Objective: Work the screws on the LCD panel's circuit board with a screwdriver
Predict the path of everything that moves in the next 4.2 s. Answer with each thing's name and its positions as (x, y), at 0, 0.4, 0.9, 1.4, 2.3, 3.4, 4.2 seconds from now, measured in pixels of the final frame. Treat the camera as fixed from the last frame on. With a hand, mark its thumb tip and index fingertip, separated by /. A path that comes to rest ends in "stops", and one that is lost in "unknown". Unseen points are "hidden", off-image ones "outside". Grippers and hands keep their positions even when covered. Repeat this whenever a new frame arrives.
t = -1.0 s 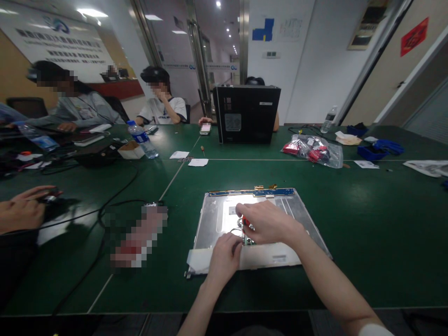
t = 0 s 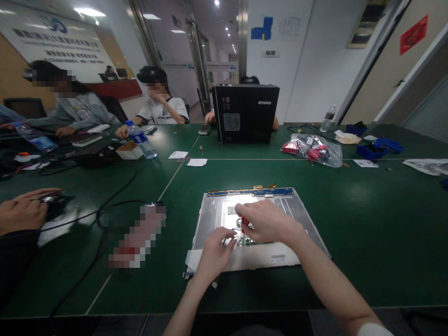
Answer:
right hand: (244, 227)/(243, 221) (241, 228)/(243, 222) (240, 225)/(242, 220) (239, 226)/(244, 222) (233, 233)/(242, 227) (239, 225)/(243, 222) (235, 226)/(243, 221)

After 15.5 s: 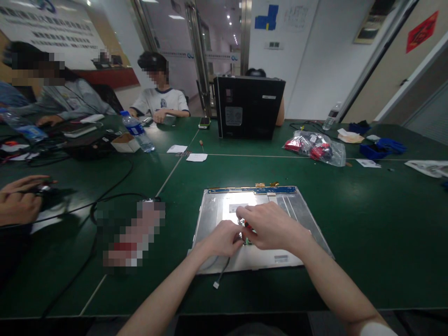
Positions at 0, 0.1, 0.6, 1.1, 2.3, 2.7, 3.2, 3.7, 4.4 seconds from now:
orange and black screwdriver: (247, 226) (247, 226) (258, 212) (289, 206) (312, 256) (307, 250) (307, 250) (309, 232) (280, 192)
left hand: (242, 242)/(243, 245) (242, 242)/(243, 245) (235, 233)/(238, 235) (229, 211)/(232, 207) (231, 206)/(235, 210) (252, 207)/(255, 211) (265, 215)/(266, 219) (267, 217)/(267, 218) (269, 219)/(272, 222)
right hand: (246, 231)/(243, 224) (246, 230)/(244, 224) (254, 216)/(252, 209) (285, 207)/(294, 204) (329, 258)/(324, 262) (322, 251)/(318, 256) (322, 251)/(319, 256) (320, 229)/(321, 232) (273, 195)/(276, 189)

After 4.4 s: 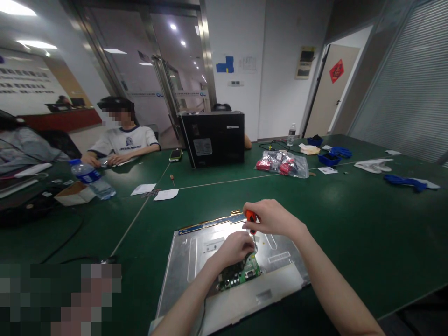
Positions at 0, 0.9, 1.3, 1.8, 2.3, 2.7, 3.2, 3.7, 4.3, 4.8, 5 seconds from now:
right hand: (244, 227)/(247, 218) (255, 229)/(251, 222) (255, 231)/(251, 224) (255, 232)/(249, 224) (254, 232)/(248, 224) (255, 232)/(249, 223) (251, 231)/(248, 226) (255, 232)/(251, 229) (248, 231)/(252, 227) (250, 231)/(249, 226) (252, 230)/(248, 226)

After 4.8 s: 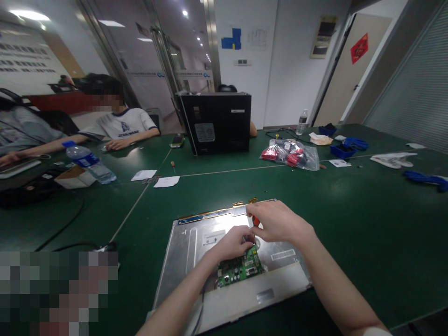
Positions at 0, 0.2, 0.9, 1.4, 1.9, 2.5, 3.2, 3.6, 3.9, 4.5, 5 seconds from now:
right hand: (253, 227)/(253, 222) (256, 226)/(251, 222) (253, 223)/(254, 221) (254, 224)/(254, 221) (253, 225)/(252, 220) (254, 231)/(250, 221) (257, 227)/(249, 217) stops

